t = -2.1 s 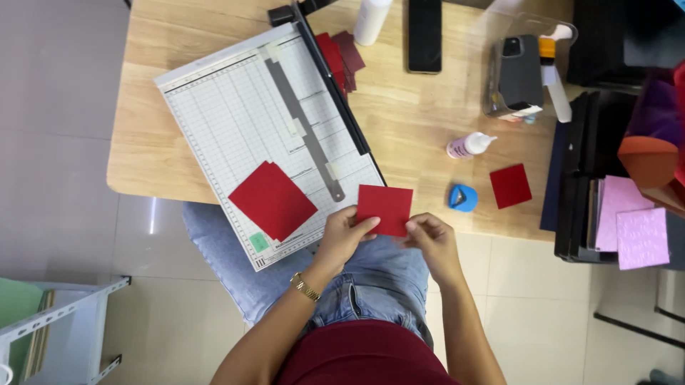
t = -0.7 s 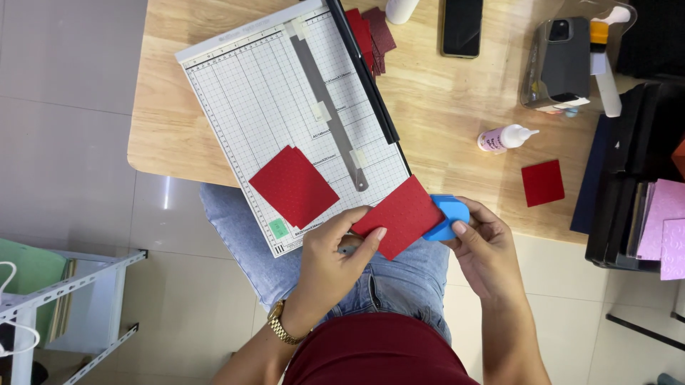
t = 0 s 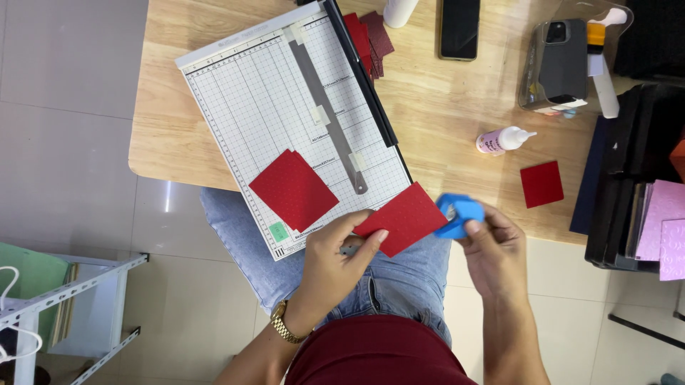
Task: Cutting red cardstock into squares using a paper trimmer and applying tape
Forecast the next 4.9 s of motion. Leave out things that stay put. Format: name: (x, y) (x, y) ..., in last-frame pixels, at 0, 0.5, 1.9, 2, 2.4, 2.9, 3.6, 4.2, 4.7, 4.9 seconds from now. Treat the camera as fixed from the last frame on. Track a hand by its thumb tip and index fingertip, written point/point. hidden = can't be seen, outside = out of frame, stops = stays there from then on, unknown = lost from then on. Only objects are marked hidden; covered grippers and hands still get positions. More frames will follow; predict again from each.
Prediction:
red cardstock square: (401, 219) (391, 230) (394, 226) (394, 226) (394, 226) (373, 214) (396, 210) (514, 201) (537, 196) (540, 197)
blue corner punch: (459, 216) (455, 217) (450, 220) (448, 219) (449, 219) (457, 189) stops
left hand: (381, 234)/(375, 216) (376, 220)/(366, 177) (386, 212)/(381, 183) (386, 211)/(380, 184) (385, 211)/(379, 185) (351, 209)/(335, 177) (311, 253)/(293, 217) (281, 269)/(297, 250) (307, 233)/(315, 221) (364, 225)/(363, 201)
right hand: (466, 218)/(466, 196) (471, 216)/(466, 192) (460, 224)/(455, 198) (457, 223)/(451, 198) (457, 220)/(452, 200) (463, 185)/(468, 179) (407, 217)/(409, 206) (529, 205)/(536, 197) (558, 205)/(574, 216) (444, 231)/(442, 221)

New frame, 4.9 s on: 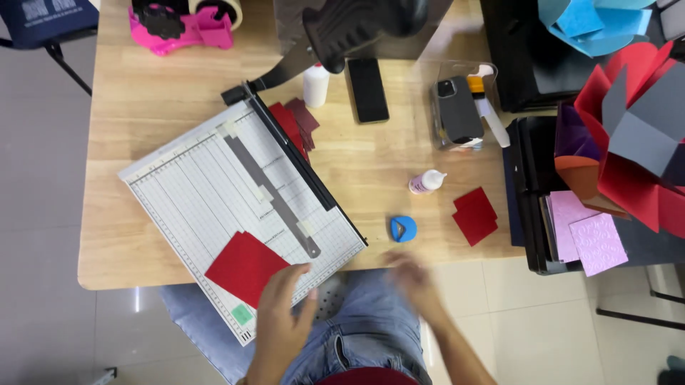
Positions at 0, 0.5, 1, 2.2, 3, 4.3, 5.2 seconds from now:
embossed red cardstock sheet: (246, 268) (246, 268) (246, 268) (283, 280) (328, 239) (342, 256) (271, 146)
left hand: (313, 289)/(309, 267) (349, 293)/(335, 261) (339, 292)/(331, 269) (232, 280)/(232, 271) (307, 318)/(288, 267) (317, 305)/(294, 322) (236, 149)/(231, 138)
right hand: (395, 275)/(391, 265) (315, 350)/(314, 328) (314, 352)/(312, 338) (338, 278)/(326, 258) (356, 254)/(352, 249) (370, 245)/(371, 218) (378, 222)/(373, 214)

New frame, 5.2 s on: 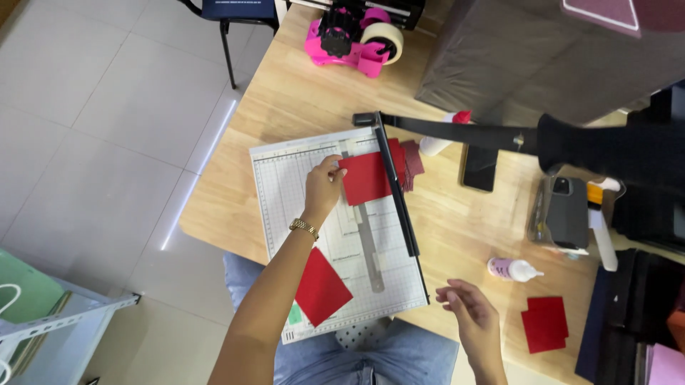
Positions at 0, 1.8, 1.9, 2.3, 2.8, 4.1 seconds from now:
embossed red cardstock sheet: (370, 176) (368, 157) (369, 158) (369, 158) (366, 159) (364, 162)
black paper trimmer blade arm: (524, 140) hidden (516, 169) (508, 224) (466, 278) (512, 215)
left hand: (343, 169)/(342, 158) (370, 175)/(363, 154) stops

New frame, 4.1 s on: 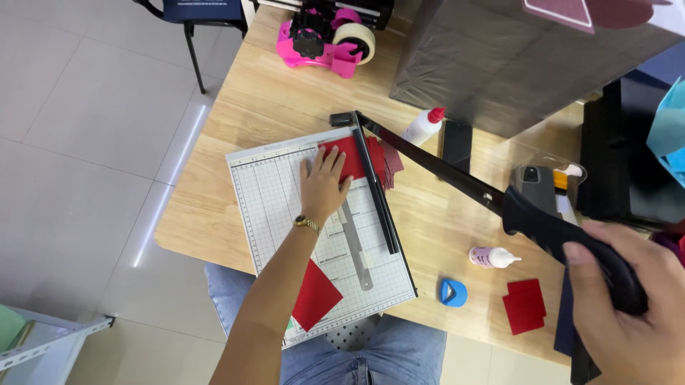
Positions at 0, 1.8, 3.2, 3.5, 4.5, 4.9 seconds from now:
embossed red cardstock sheet: (344, 159) (361, 166) (354, 156) stops
left hand: (352, 176)/(344, 154) (362, 183)/(357, 170) (347, 168)/(346, 149) (342, 164)/(338, 148) (346, 167)/(339, 149) (348, 166)/(346, 152)

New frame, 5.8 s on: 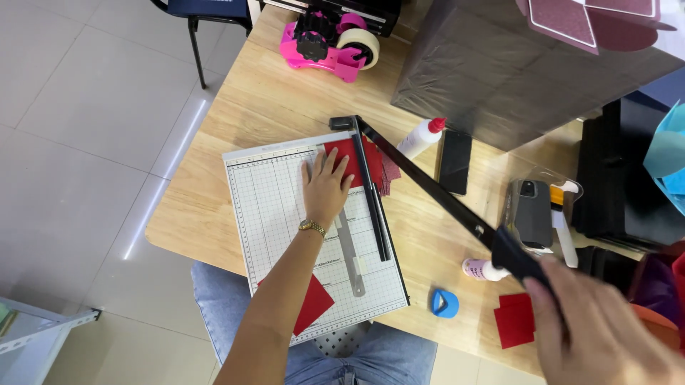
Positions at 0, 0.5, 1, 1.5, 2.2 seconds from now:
black paper trimmer blade arm: (481, 230) (448, 271) (425, 282) (418, 285) (424, 281)
right hand: (536, 276)/(547, 252) (480, 346)/(490, 317) (446, 360)/(457, 332) (431, 356)/(444, 339) (442, 358)/(453, 338)

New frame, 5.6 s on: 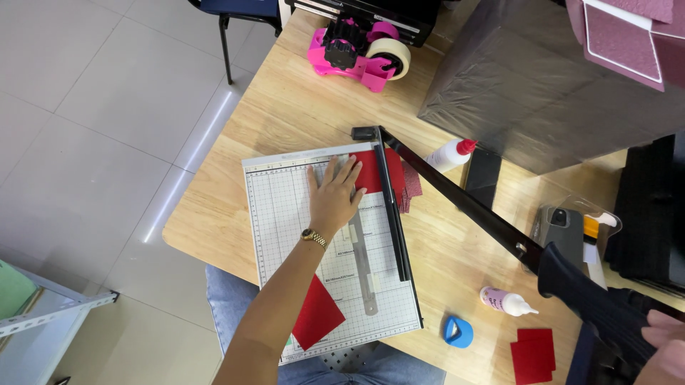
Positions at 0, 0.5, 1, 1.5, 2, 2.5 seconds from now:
black paper trimmer blade arm: (523, 249) (522, 247) (511, 261) (513, 262) (522, 254) (513, 264)
right hand: (648, 332)/(643, 348) (676, 329)/(637, 331) (620, 334)/(608, 336) (626, 326)/(616, 344) (629, 299)/(615, 337) (602, 320)/(599, 337)

